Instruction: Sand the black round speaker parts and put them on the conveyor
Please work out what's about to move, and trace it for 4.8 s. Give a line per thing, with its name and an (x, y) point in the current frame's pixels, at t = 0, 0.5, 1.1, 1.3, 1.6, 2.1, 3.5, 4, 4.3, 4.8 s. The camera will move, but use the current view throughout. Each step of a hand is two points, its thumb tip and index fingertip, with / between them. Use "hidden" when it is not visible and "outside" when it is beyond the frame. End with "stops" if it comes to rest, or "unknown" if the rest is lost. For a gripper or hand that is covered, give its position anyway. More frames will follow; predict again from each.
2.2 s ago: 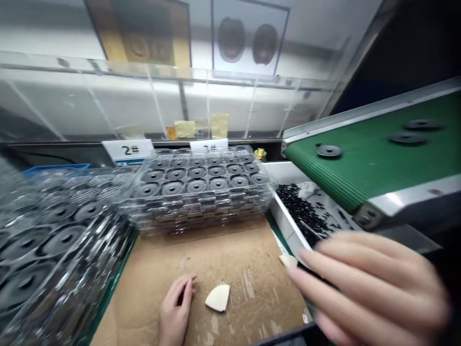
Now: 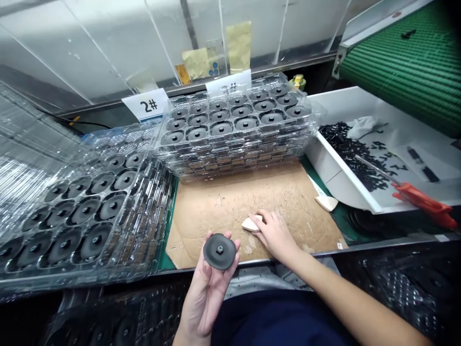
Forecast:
black round speaker part: (219, 251) (242, 249) (252, 246) (255, 251) (259, 256) (262, 277) (230, 256) (246, 265) (266, 274) (268, 273)
white wedge-shaped sanding sponge: (251, 224) (260, 235) (255, 249) (245, 225) (283, 245) (235, 246) (217, 224) (265, 281) (267, 253) (315, 241)
left hand: (206, 257)/(212, 233) (229, 254)/(240, 230) (256, 251)/(252, 232) (258, 247)/(253, 233) (256, 256)/(252, 230) (243, 248)/(259, 235) (228, 252)/(227, 231) (248, 273)/(243, 235) (259, 267)/(261, 238) (252, 270)/(266, 240)
right hand: (256, 228)/(249, 215) (265, 237)/(255, 231) (272, 258)/(251, 242) (269, 247)/(249, 232) (291, 250)/(273, 242) (257, 242)/(241, 248) (230, 250)/(217, 237) (277, 278)/(258, 265) (301, 249)/(275, 245) (317, 251)/(307, 234)

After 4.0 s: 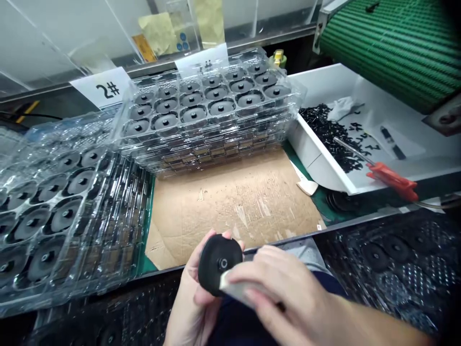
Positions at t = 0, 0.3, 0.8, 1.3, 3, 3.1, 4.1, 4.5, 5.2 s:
black round speaker part: (220, 264) (245, 271) (247, 271) (230, 276) hidden (235, 278) (226, 255) (215, 262) (211, 259)
white wedge-shaped sanding sponge: (234, 286) (227, 258) (290, 230) (214, 246) (218, 288) (227, 234) (202, 284) (247, 236) (207, 277)
left hand: (216, 279)/(217, 233) (230, 269)/(237, 233) (220, 276)/(241, 236) (222, 269)/(225, 246) unknown
right hand: (247, 281)/(227, 270) (271, 248)/(243, 248) (294, 240)/(285, 223) (257, 276)/(231, 257) (241, 312)/(212, 315) (254, 245)/(227, 237) (226, 297)/(199, 286) (256, 235)/(245, 229) (229, 293)/(203, 279)

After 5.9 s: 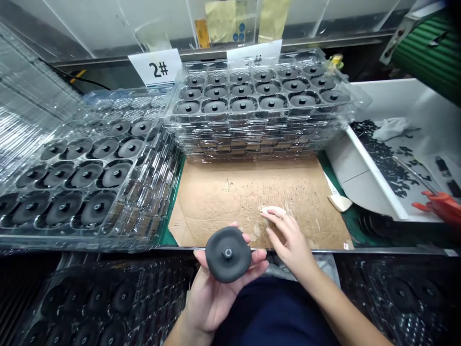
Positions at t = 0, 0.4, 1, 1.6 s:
black round speaker part: (228, 254) (218, 245) (214, 278) (252, 278)
left hand: (200, 247)/(233, 227) (229, 266)/(186, 233) (228, 312)/(204, 221) (267, 326)/(250, 238)
right hand: (272, 229)/(262, 215) (266, 238)/(256, 226) (228, 290)/(233, 271) (266, 286)/(273, 278)

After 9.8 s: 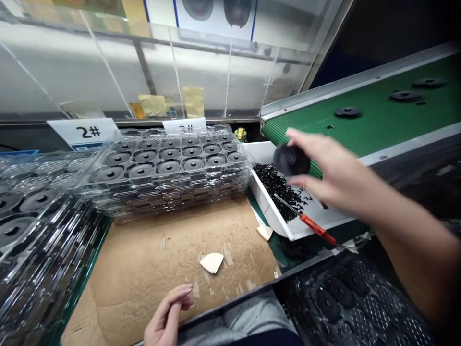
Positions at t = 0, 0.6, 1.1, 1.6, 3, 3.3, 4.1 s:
white wedge-shaped sanding sponge: (212, 262) (212, 262) (212, 262) (169, 286) (165, 345) (222, 284) outside
black round speaker part: (291, 161) (194, 344) outside (142, 338) outside outside (152, 344)
left hand: (193, 302)/(197, 295) outside/(186, 310) outside/(140, 322) outside/(143, 313) outside/(196, 317) outside/(192, 304) outside/(153, 305)
right hand: (289, 181)/(289, 133) outside/(191, 300) (213, 271)/(214, 252) (172, 303)/(160, 280) (203, 340)/(180, 333) (228, 275)/(218, 269) outside

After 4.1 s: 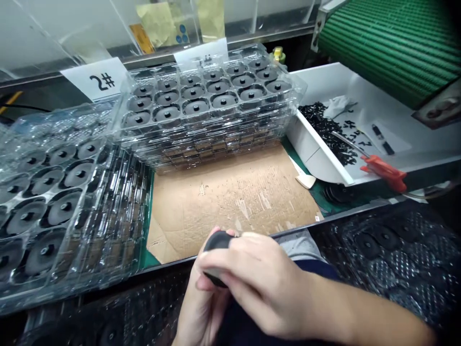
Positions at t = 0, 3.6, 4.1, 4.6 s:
white wedge-shaped sanding sponge: (210, 266) (224, 268) (242, 266) (227, 249)
black round speaker part: (217, 255) (221, 252) (229, 253) hidden
left hand: (211, 265)/(210, 230) (220, 256)/(215, 228) (219, 261)/(214, 229) unknown
right hand: (228, 269)/(205, 256) (243, 288)/(217, 273) (265, 276)/(237, 266) (262, 248)/(234, 243)

